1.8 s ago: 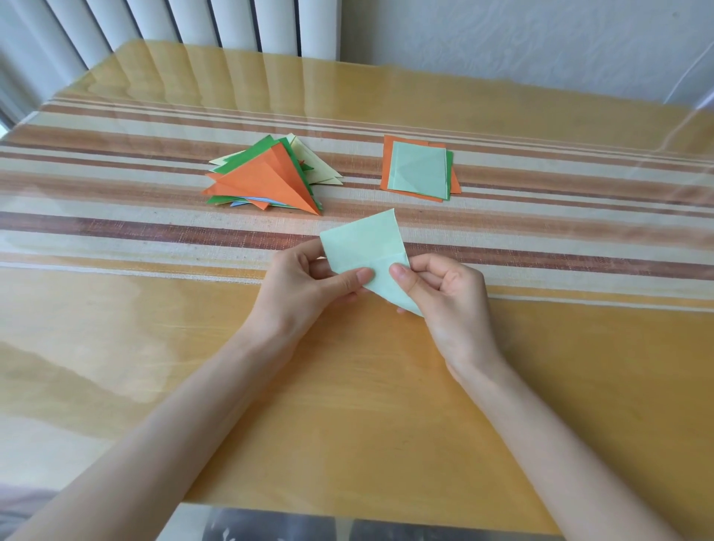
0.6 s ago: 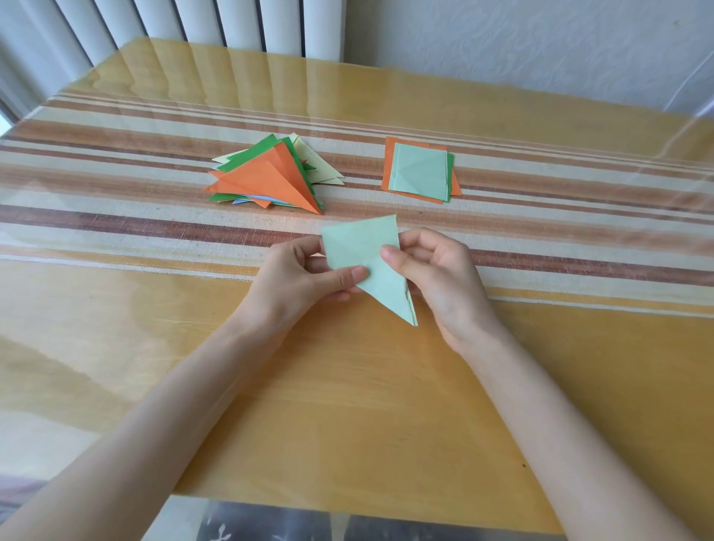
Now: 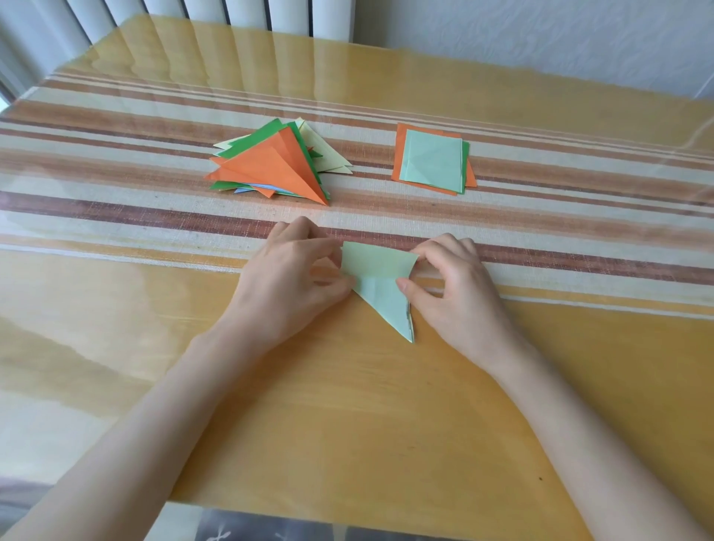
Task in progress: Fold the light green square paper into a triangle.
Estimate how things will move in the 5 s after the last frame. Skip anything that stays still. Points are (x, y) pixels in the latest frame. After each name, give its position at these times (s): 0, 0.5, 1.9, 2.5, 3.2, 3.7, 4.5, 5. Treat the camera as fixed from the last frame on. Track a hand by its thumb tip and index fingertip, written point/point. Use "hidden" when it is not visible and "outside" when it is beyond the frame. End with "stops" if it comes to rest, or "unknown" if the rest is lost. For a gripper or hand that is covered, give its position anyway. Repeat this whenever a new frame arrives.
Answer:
light green paper: (380, 281) (383, 302) (380, 301) (406, 255) (377, 319) (378, 319) (373, 321) (365, 314)
left hand: (360, 275)/(339, 269) (339, 282)/(360, 278) (308, 317)/(305, 270) (332, 272)/(339, 273) (377, 299)/(387, 298) (357, 313)/(348, 313) (350, 301)/(343, 308) (347, 340)/(348, 333)
right hand: (401, 278)/(405, 265) (411, 280)/(391, 282) (447, 297)/(416, 272) (422, 240)/(413, 260) (406, 336)/(388, 304) (394, 353)/(385, 308) (399, 332)/(395, 301) (390, 319)/(393, 318)

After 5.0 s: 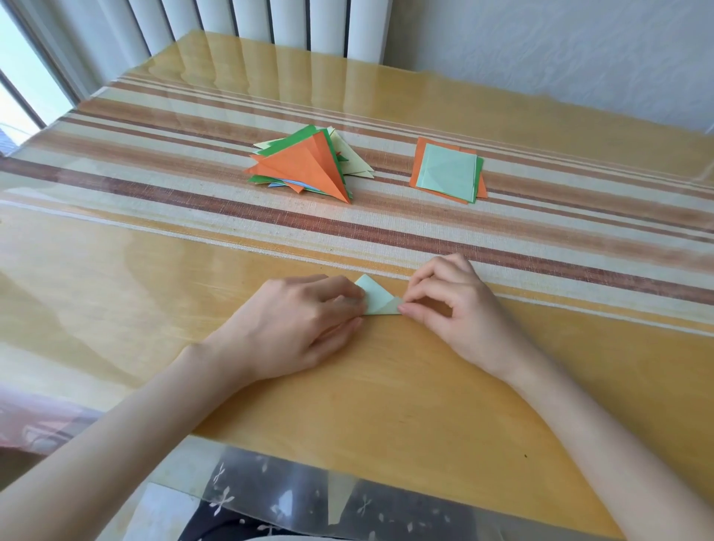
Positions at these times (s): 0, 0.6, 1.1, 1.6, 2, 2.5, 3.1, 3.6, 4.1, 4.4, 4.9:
light green paper: (376, 298) (374, 294) (375, 299) (366, 294) (371, 295) (380, 284) (399, 273) (392, 254) (393, 262) (395, 265) (398, 269)
left hand: (358, 317)/(359, 314) (375, 329)/(376, 312) (363, 332)/(370, 321) (351, 310)/(358, 273) (366, 302)/(404, 259) (375, 270)/(366, 291) (387, 263)/(392, 271) (381, 261)/(392, 261) (396, 276)/(403, 265) (392, 277)/(403, 269) (399, 256)/(392, 256)
right hand: (398, 303)/(401, 305) (390, 300)/(410, 303) (413, 306)/(399, 295) (402, 304)/(401, 303) (405, 311)/(403, 309) (410, 303)/(410, 302) (409, 290)/(423, 261) (427, 289)/(412, 274) (422, 272)/(432, 263) (419, 276)/(426, 261) (420, 277)/(429, 258)

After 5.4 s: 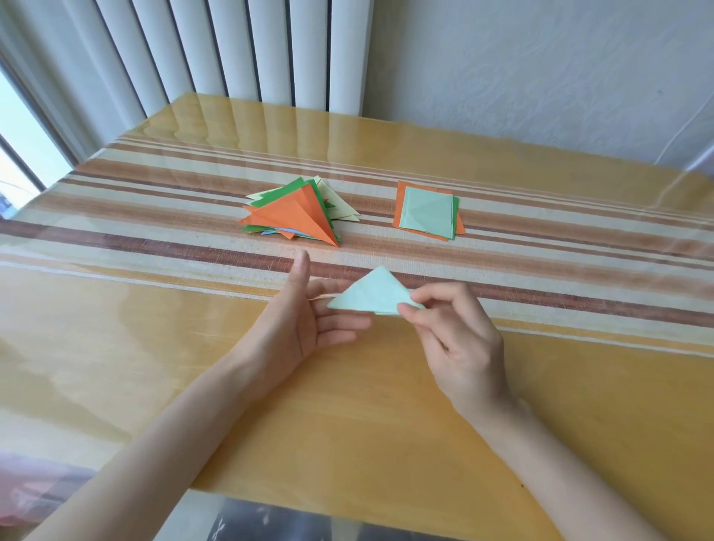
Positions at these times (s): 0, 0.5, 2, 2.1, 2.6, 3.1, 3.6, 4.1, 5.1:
light green paper: (376, 293) (327, 271) (289, 231) (289, 231) (289, 245) (296, 257) (310, 269) (308, 269) (318, 262)
left hand: (317, 259)/(359, 286) (324, 288)/(319, 273) (255, 215)/(255, 218) (285, 239)/(285, 243) (249, 255)/(266, 229) (271, 272)/(295, 246) (295, 283)/(309, 266) (295, 283)/(310, 255) (307, 256)/(317, 267)
right hand: (419, 302)/(406, 301) (351, 275)/(343, 287) (393, 223)/(388, 225) (426, 235)/(422, 231) (322, 249)/(311, 227) (338, 275)/(331, 272) (348, 281)/(344, 273) (342, 285)/(340, 282) (332, 254)/(352, 236)

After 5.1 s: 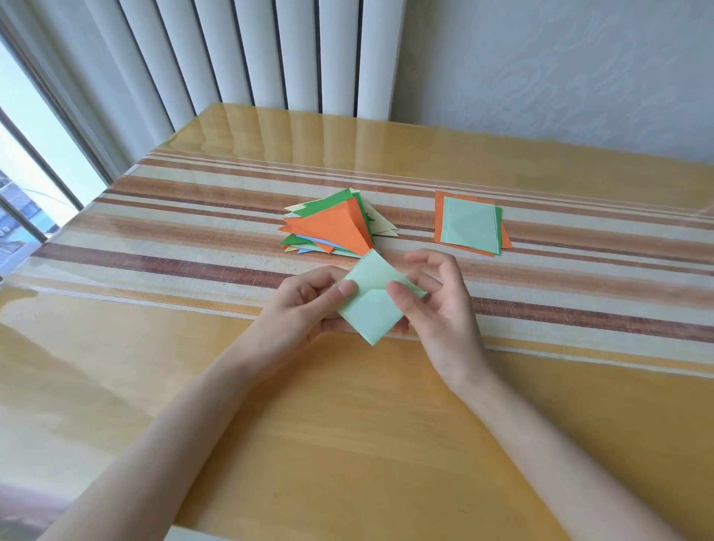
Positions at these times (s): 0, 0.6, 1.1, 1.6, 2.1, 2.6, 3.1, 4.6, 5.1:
light green paper: (374, 297) (378, 283) (379, 292) (350, 278) (346, 244) (348, 240) (354, 246) stops
light green paper: (470, 224) (470, 224) (470, 224) (470, 224) (470, 224) (470, 224) (470, 224) (472, 305) (438, 328)
left hand: (355, 284)/(364, 295) (358, 295)/(352, 292) (376, 311)/(371, 307) (342, 273)/(336, 283) (331, 242)/(342, 226) (341, 276)/(340, 251) (341, 260)/(340, 241) (429, 306)/(410, 274) (413, 303)/(408, 279)
right hand: (383, 284)/(403, 263) (397, 284)/(379, 292) (392, 284)/(378, 297) (366, 285)/(360, 283) (373, 244)/(363, 242) (351, 284)/(352, 240) (398, 236)/(391, 207) (484, 316)/(478, 321) (505, 341)/(458, 319)

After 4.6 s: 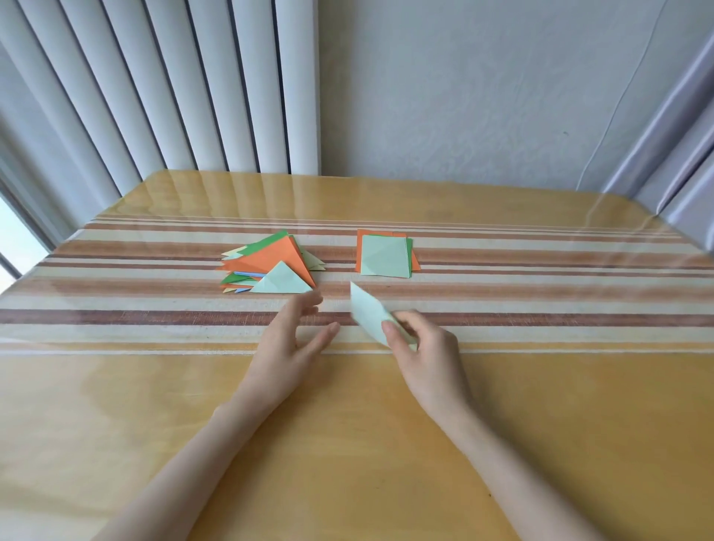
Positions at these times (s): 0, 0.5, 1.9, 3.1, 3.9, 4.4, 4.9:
light green paper: (374, 315) (354, 339) (354, 354) (341, 350) (349, 350) (347, 350) (336, 355)
left hand: (339, 320)/(326, 297) (333, 322)/(329, 302) (315, 355)/(330, 348) (327, 369)/(333, 367) (337, 376)/(338, 368) (348, 383)/(350, 364) (310, 382)/(308, 377)
right hand: (386, 323)/(384, 328) (411, 343)/(371, 330) (389, 345)/(380, 346) (352, 337)/(369, 344) (390, 364)/(390, 355) (384, 362)/(377, 350) (375, 361)/(376, 352)

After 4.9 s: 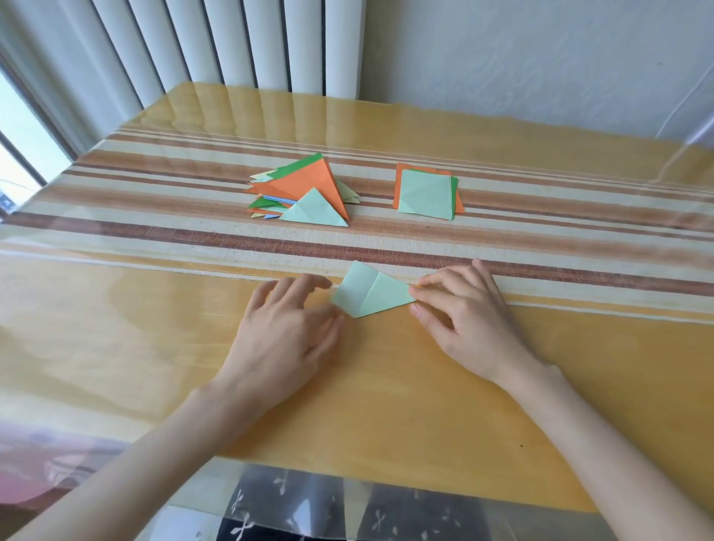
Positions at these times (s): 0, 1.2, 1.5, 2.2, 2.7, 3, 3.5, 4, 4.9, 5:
light green paper: (370, 291) (383, 321) (383, 331) (384, 342) (384, 341) (386, 337) (384, 339) (404, 323) (391, 297) (388, 287)
left hand: (343, 315)/(339, 310) (369, 294)/(351, 256) (360, 315)/(337, 307) (356, 316)/(354, 315) (354, 314)/(349, 314) (354, 318)/(347, 320) (372, 314)/(364, 303) (384, 294)/(379, 315) (363, 279)/(376, 293) (359, 272)/(373, 283)
right hand: (412, 301)/(410, 293) (393, 271)/(388, 272) (370, 293)/(362, 277) (383, 299)/(376, 306) (415, 298)/(369, 294) (429, 296)/(389, 288) (378, 309)/(378, 299) (385, 271)/(384, 282) (415, 271)/(408, 279) (398, 287)/(398, 285)

